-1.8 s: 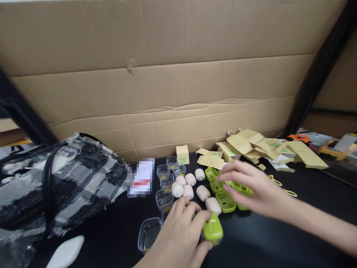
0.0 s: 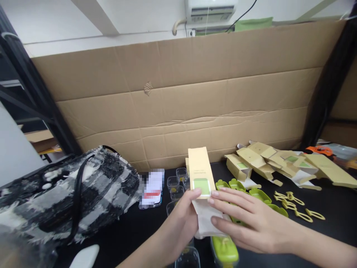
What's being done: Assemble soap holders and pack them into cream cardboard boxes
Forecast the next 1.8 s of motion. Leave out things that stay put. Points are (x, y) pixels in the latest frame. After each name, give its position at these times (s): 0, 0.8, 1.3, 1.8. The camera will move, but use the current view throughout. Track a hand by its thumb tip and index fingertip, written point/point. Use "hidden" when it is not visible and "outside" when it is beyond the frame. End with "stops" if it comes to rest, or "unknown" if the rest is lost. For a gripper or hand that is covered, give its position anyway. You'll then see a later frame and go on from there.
cream cardboard box with green label: (201, 186) (207, 188) stops
left hand: (202, 188)/(218, 187) (209, 194)/(212, 189) (218, 201)/(216, 193) (215, 197)/(219, 196)
right hand: (228, 226)/(213, 221) (228, 237)/(210, 222) (233, 214)/(218, 214) (235, 214)/(225, 215)

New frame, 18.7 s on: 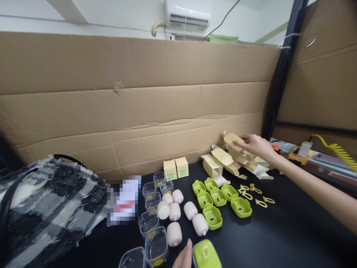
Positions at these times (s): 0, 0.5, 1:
cream cardboard box with green label: (235, 142) (175, 236) (179, 244)
right hand: (235, 140)/(236, 137) outside/(180, 235) outside

